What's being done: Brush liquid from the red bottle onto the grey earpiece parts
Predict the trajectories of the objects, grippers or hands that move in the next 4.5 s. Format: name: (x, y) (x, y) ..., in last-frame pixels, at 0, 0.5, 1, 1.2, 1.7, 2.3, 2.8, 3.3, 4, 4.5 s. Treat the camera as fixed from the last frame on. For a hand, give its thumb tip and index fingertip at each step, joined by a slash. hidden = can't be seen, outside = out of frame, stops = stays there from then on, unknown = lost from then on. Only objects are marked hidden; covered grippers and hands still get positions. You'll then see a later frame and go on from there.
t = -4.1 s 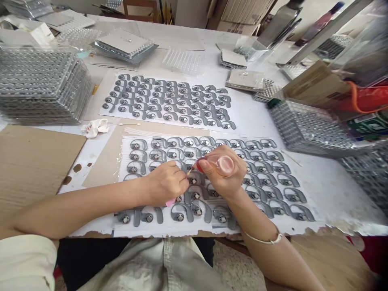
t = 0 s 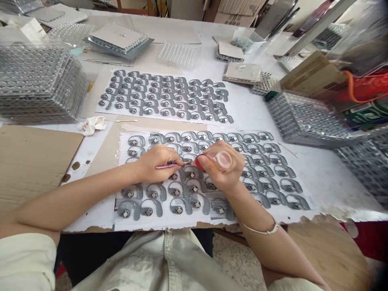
red squeeze bottle: (214, 161) (213, 161) (213, 162) (223, 155) (245, 126) (217, 141) (210, 142) stops
thin pink brush: (172, 165) (171, 164) (171, 164) (171, 162) (177, 159) (180, 166) stops
left hand: (180, 166)/(181, 168) (179, 165)/(180, 168) (179, 165)/(180, 168) (179, 165)/(181, 167) (183, 155)/(187, 158) (186, 160)/(180, 166) stops
right hand: (199, 156)/(203, 159) (198, 157)/(202, 160) (197, 157)/(202, 160) (221, 146)/(222, 152) (244, 116)/(239, 120) (203, 137)/(207, 140) (197, 138)/(202, 142) (196, 139)/(202, 142) (199, 137)/(203, 140) (199, 137)/(205, 140)

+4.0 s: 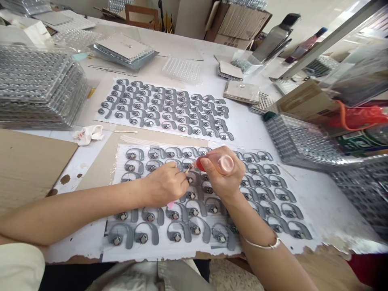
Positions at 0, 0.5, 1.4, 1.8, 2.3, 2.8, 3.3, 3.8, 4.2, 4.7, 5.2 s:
red squeeze bottle: (215, 164) (216, 164) (218, 166) (219, 166) (218, 167) (217, 168) (216, 169) (216, 169) (217, 168) (215, 169) (286, 141)
thin pink brush: (180, 185) (180, 185) (178, 185) (179, 185) (178, 184) (176, 182) (175, 178) (174, 171) (173, 170) (173, 169) (172, 166)
left hand: (184, 180)/(178, 187) (186, 181)/(178, 187) (183, 181)/(179, 183) (184, 181)/(177, 185) (182, 180)/(175, 185) (179, 177)/(176, 181) (179, 175)/(183, 178) (181, 171)/(184, 174) (179, 171)/(183, 174) (178, 170)/(183, 173) (180, 169)/(182, 171)
right hand: (201, 158)/(206, 161) (201, 157)/(208, 161) (203, 159)/(209, 165) (203, 159)/(210, 166) (203, 160)/(210, 166) (202, 162)/(209, 168) (201, 162)/(207, 167) (202, 162)/(208, 167) (201, 162)/(207, 166) (200, 163)/(204, 166) (324, 117)/(283, 135)

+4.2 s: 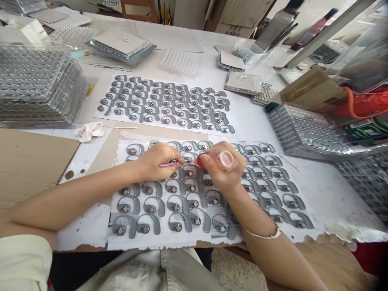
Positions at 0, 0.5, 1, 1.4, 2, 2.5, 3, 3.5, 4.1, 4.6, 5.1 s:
red squeeze bottle: (216, 160) (214, 160) (286, 129) (260, 111) (215, 132) (210, 138) (209, 138) (212, 136) (213, 135) (214, 135) (219, 136)
thin pink brush: (173, 163) (173, 163) (172, 160) (180, 163) (183, 161) (182, 168) (181, 167) (182, 166) (181, 167) (181, 166) (180, 164)
left hand: (179, 164)/(183, 167) (178, 163)/(183, 166) (180, 163)/(182, 164) (185, 155)/(186, 158) (188, 159)/(182, 165) (187, 162)/(181, 168) (187, 162)/(181, 168) (186, 161)/(181, 168) (186, 161)/(183, 166) (188, 160)/(183, 165) (186, 158)/(180, 165)
right hand: (200, 155)/(206, 158) (199, 155)/(204, 158) (326, 103)/(283, 123) (280, 89)/(257, 108) (208, 125)/(209, 133) (198, 133)/(203, 137) (196, 134)/(203, 137) (199, 132)/(205, 136) (200, 131)/(204, 137) (200, 132)/(207, 137) (206, 132)/(211, 137)

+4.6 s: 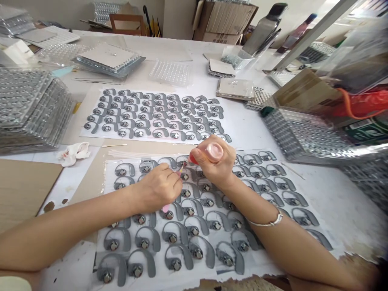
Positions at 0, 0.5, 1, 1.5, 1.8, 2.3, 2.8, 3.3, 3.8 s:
red squeeze bottle: (207, 153) (212, 154) (210, 154) (209, 158) (208, 159) (208, 159) (207, 161) (207, 160) (213, 162)
thin pink brush: (174, 188) (173, 185) (173, 184) (172, 184) (170, 182) (165, 174) (165, 171) stops
left hand: (181, 181)/(176, 185) (180, 179)/(173, 185) (178, 179)/(174, 184) (176, 178)/(171, 183) (178, 176)/(174, 179) (175, 171)/(178, 174) (176, 170)/(177, 173) stops
right hand: (192, 149)/(200, 154) (197, 150)/(204, 154) (195, 150)/(201, 156) (192, 154)/(200, 157) (191, 155)/(200, 158) (190, 156)/(200, 159) (190, 158)/(199, 161) (191, 157)/(198, 160) (195, 158)/(201, 161)

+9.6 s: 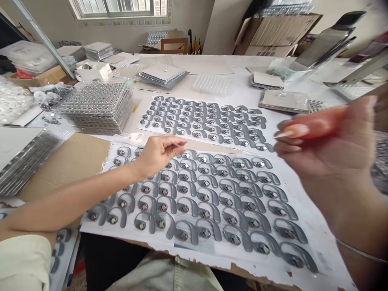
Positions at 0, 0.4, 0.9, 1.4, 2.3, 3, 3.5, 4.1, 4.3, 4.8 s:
red squeeze bottle: hidden (223, 125) (214, 136) (205, 142) (204, 144) stops
thin pink brush: (179, 144) (177, 164) (181, 170) stops
left hand: (188, 148)/(188, 145) (179, 161)/(189, 160) (184, 164)/(186, 164) (183, 166)/(184, 166) (183, 166)/(182, 169) stops

